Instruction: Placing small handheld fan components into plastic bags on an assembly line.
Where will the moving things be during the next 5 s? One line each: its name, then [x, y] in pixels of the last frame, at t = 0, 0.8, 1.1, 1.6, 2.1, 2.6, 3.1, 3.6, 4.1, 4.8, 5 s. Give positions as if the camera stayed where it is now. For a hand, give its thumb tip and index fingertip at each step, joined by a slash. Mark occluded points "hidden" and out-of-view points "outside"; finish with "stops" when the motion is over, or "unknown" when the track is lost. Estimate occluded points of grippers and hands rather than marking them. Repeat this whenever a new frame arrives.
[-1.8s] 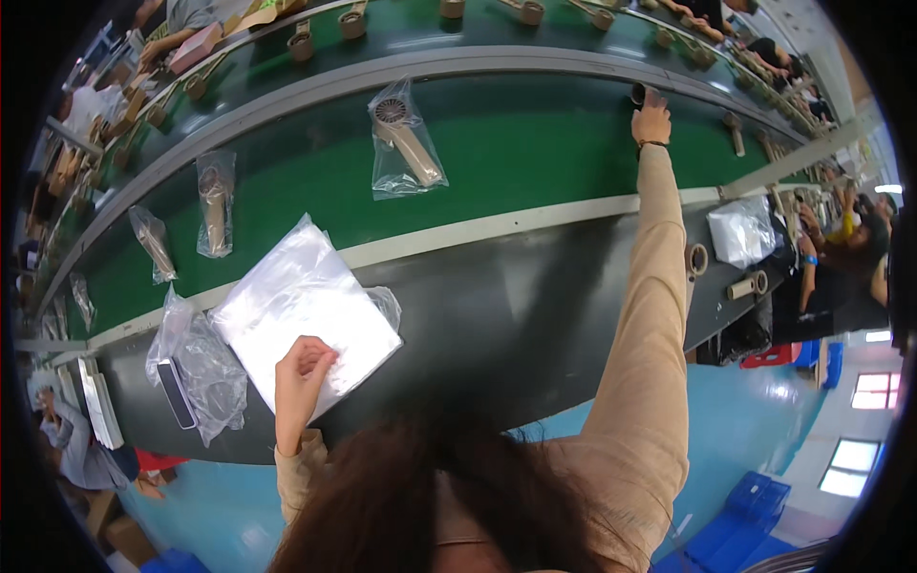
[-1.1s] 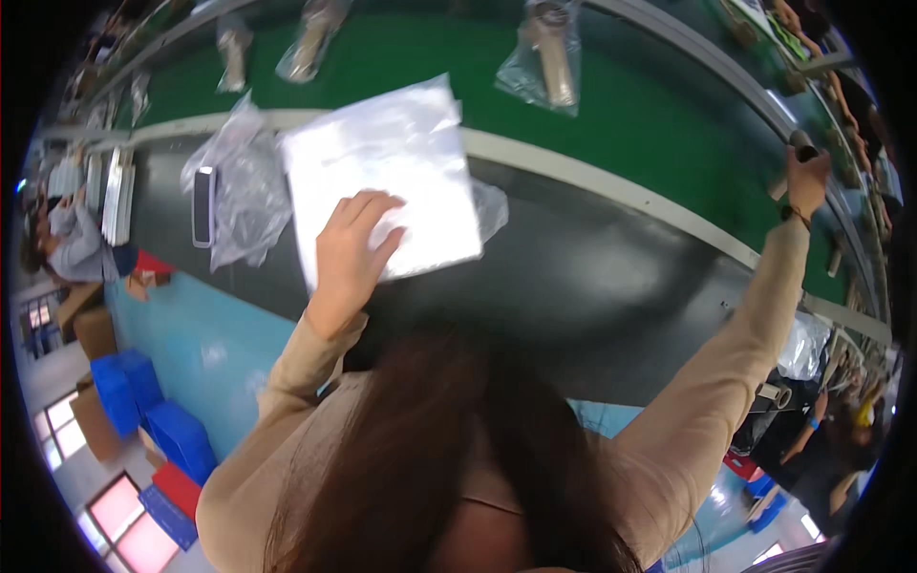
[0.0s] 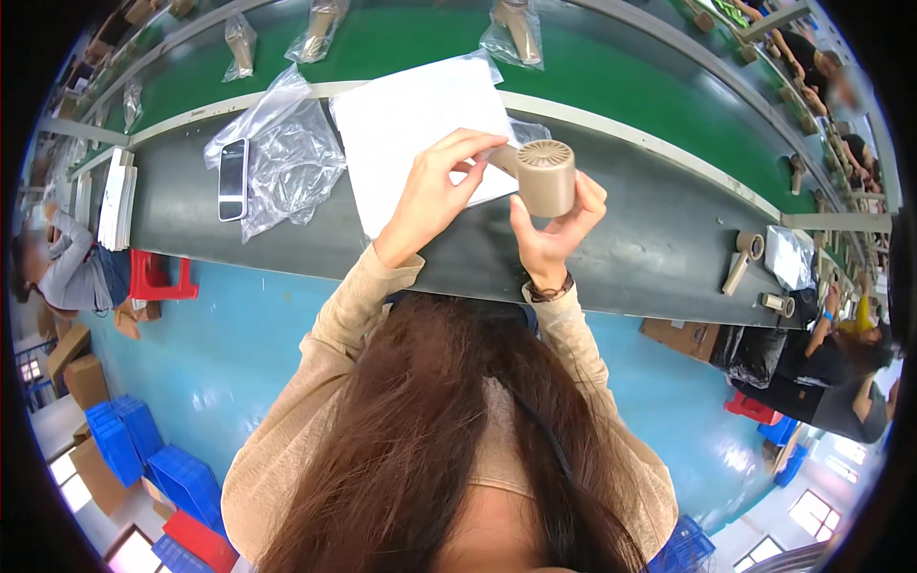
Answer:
beige handheld fan: [533, 172] [481, 136] [503, 148] [573, 35] [551, 32] stops
clear plastic bag: [437, 136] [474, 145] [497, 144] [569, 37] [547, 35] stops
left hand: [482, 168]/[509, 136] [438, 109]/[458, 72] [480, 105]/[484, 71] [486, 199]/[489, 183] [481, 194]/[478, 192] [472, 181]/[470, 176] [469, 167]/[475, 155] [475, 167]/[482, 153] [465, 162]/[479, 140] [466, 174]/[468, 142] [465, 158]/[468, 143]
right hand: [514, 200]/[580, 176] [506, 141]/[510, 118] [510, 101]/[509, 100] [613, 6]/[614, 5] [618, 32]/[626, 28] [603, 129]/[593, 126] [594, 132]/[580, 132] stops

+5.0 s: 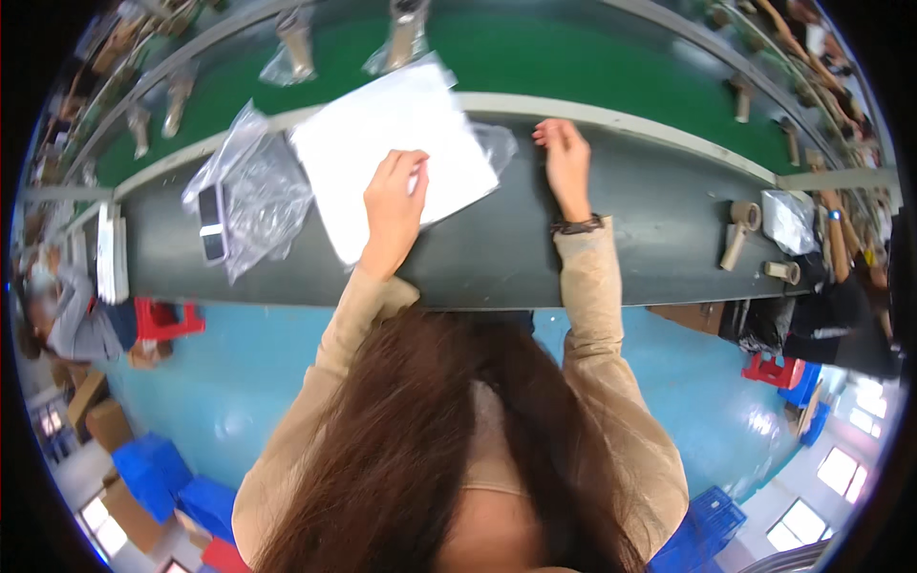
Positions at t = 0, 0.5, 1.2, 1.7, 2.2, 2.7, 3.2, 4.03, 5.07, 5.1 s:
beige handheld fan: [741, 96] [741, 96] [716, 70] [702, 77] [541, 169] [430, 173] [425, 172] [523, 38] [438, 25] [438, 25]
clear plastic bag: hidden hidden hidden hidden [389, 161] [405, 168] [431, 167] [525, 41] [439, 23] [439, 23]
left hand: [423, 176]/[422, 161] [409, 194]/[406, 165] [399, 200]/[403, 197] [411, 209]/[411, 198] [433, 192]/[438, 157] [422, 162]/[437, 124] [387, 123]/[403, 93] [452, 211]/[448, 200] [453, 191]/[443, 188] [452, 193]/[441, 190]
right hand: [547, 123]/[536, 129] [630, 98]/[627, 103] [693, 71]/[713, 60] [697, 59]/[719, 62] [556, 190]/[601, 167] [444, 199]/[458, 149] [459, 158]/[458, 144] outside unknown

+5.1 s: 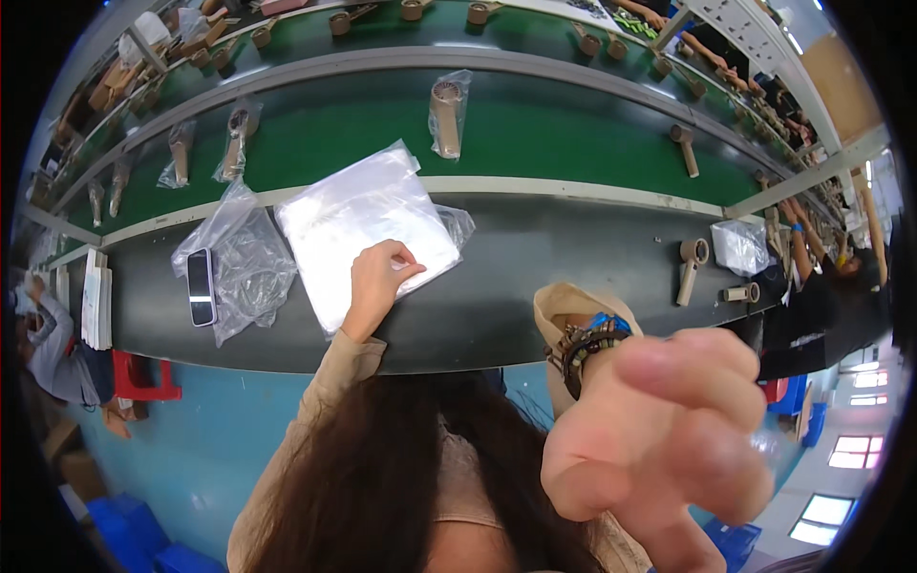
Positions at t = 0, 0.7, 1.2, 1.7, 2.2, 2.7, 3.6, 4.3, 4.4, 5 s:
beige handheld fan: [685, 148] [685, 148] [685, 148] [665, 115] [637, 97] [454, 249] [416, 261] [353, 251] stops
clear plastic bag: hidden hidden hidden hidden hidden [349, 246] [349, 254] [364, 255] [368, 255] [371, 248]
left hand: [414, 268]/[404, 266] [395, 254]/[388, 237] [395, 266]/[396, 252] [376, 278]/[379, 268] [391, 281]/[392, 261] [394, 270]/[398, 243] [411, 277]/[425, 234] [341, 210]/[358, 185] [344, 210]/[359, 185] [380, 194]/[389, 167]
right hand: [583, 533]/outside [506, 240]/[513, 209] [577, 174]/[577, 173] [615, 126]/[632, 110] [637, 123]/[651, 105] [508, 262]/[541, 221] [444, 282]/[485, 242] [405, 227]/[404, 207] [403, 228]/[402, 219] [402, 193]/[399, 194]

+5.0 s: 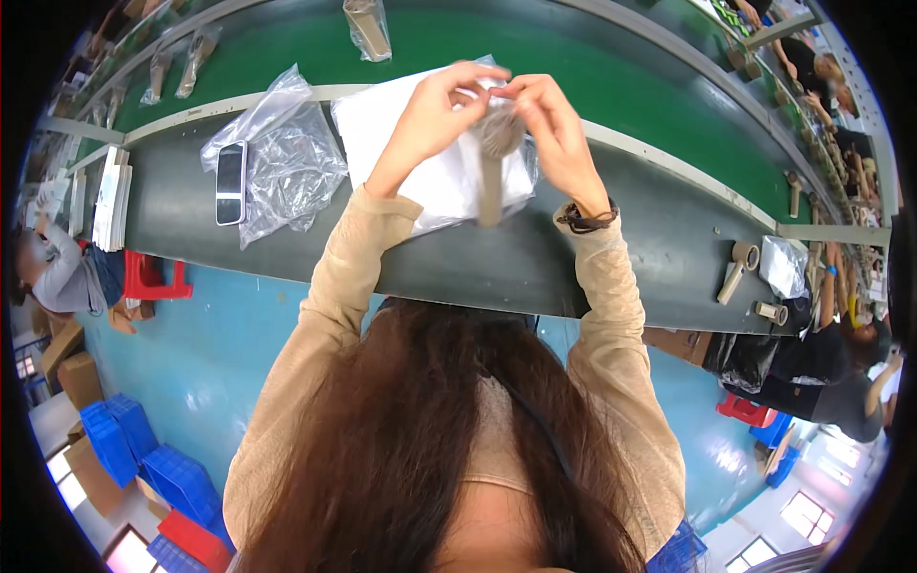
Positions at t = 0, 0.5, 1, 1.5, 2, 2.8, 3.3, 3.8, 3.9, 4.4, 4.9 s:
beige handheld fan: [496, 155] [596, 71] [597, 46] stops
clear plastic bag: [497, 155] [592, 71] [593, 51] stops
left hand: [487, 100]/[503, 76] [497, 211]/[499, 192] [486, 205]/[491, 191] [477, 194]/[478, 189] [471, 187]/[472, 181] [465, 166]/[466, 161] [476, 162]/[475, 149] [473, 174]/[478, 168] [475, 175]/[480, 169] [475, 181]/[478, 163] [477, 184]/[479, 162]
right hand: [518, 106]/[512, 107] [618, 20]/[617, 23] [634, 41]/[628, 35] [573, 134]/[561, 133] [586, 138]/[567, 139] [577, 140]/[561, 142] [590, 139]/[571, 142] unknown

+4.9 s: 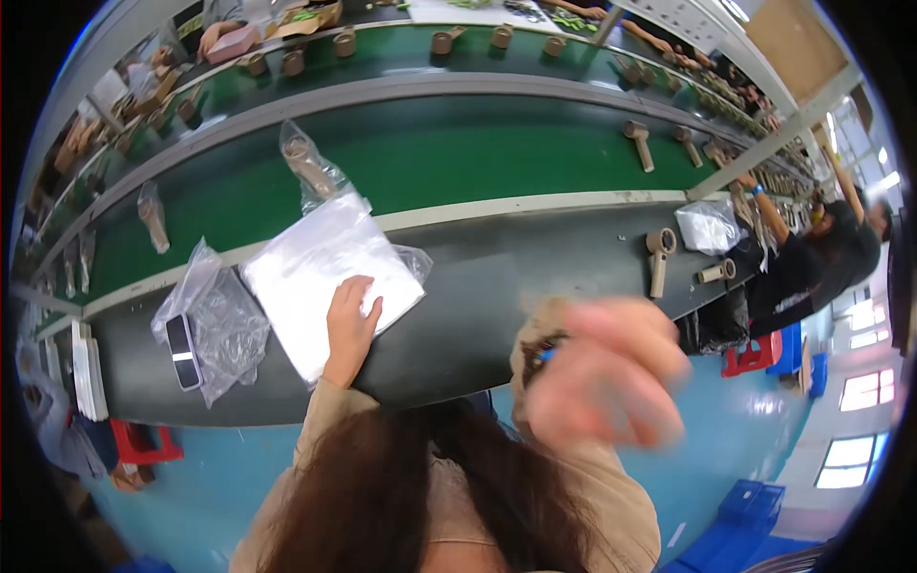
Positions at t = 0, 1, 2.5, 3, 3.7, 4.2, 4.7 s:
beige handheld fan: [639, 143] [639, 143] [602, 129] [611, 126] [466, 262] [419, 278] [379, 271]
clear plastic bag: hidden hidden hidden hidden [339, 275] [344, 277] [364, 279]
left hand: [380, 300]/[374, 281] [378, 296]/[374, 281] [375, 299]/[374, 283] [386, 304]/[381, 281] [365, 295]/[375, 260] [371, 296]/[383, 257] [348, 262]/[352, 230]
right hand: [550, 360]/[587, 351] [525, 442]/outside [586, 134]/[596, 120] [596, 127]/[611, 116] [474, 288]/[506, 256] [413, 314]/[443, 276] [369, 291]/[358, 249]

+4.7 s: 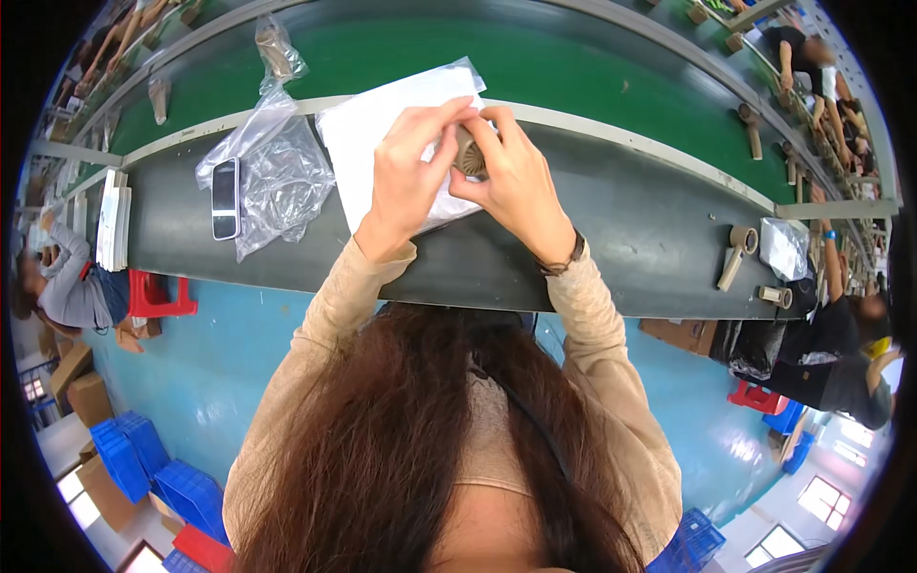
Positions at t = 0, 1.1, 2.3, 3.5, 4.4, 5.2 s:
beige handheld fan: [471, 155] [518, 106] [533, 49] stops
beige handheld fan: [751, 129] [751, 129] [720, 105] [558, 193] [520, 186] [452, 167]
clear plastic bag: [449, 160] [510, 107] [524, 51] stops
clear plastic bag: hidden hidden hidden [418, 158] [430, 163] [466, 152]
left hand: [451, 130]/[468, 97] [461, 103]/[455, 80] [450, 204]/[442, 195] [474, 181]/[471, 165] [473, 161]/[461, 153] [430, 77]/[419, 76]
right hand: [461, 169]/[465, 121] [546, 52]/[545, 52] [692, 88]/[712, 80] [575, 210]/[602, 202] [510, 213]/[562, 195] [489, 126]/[491, 117]

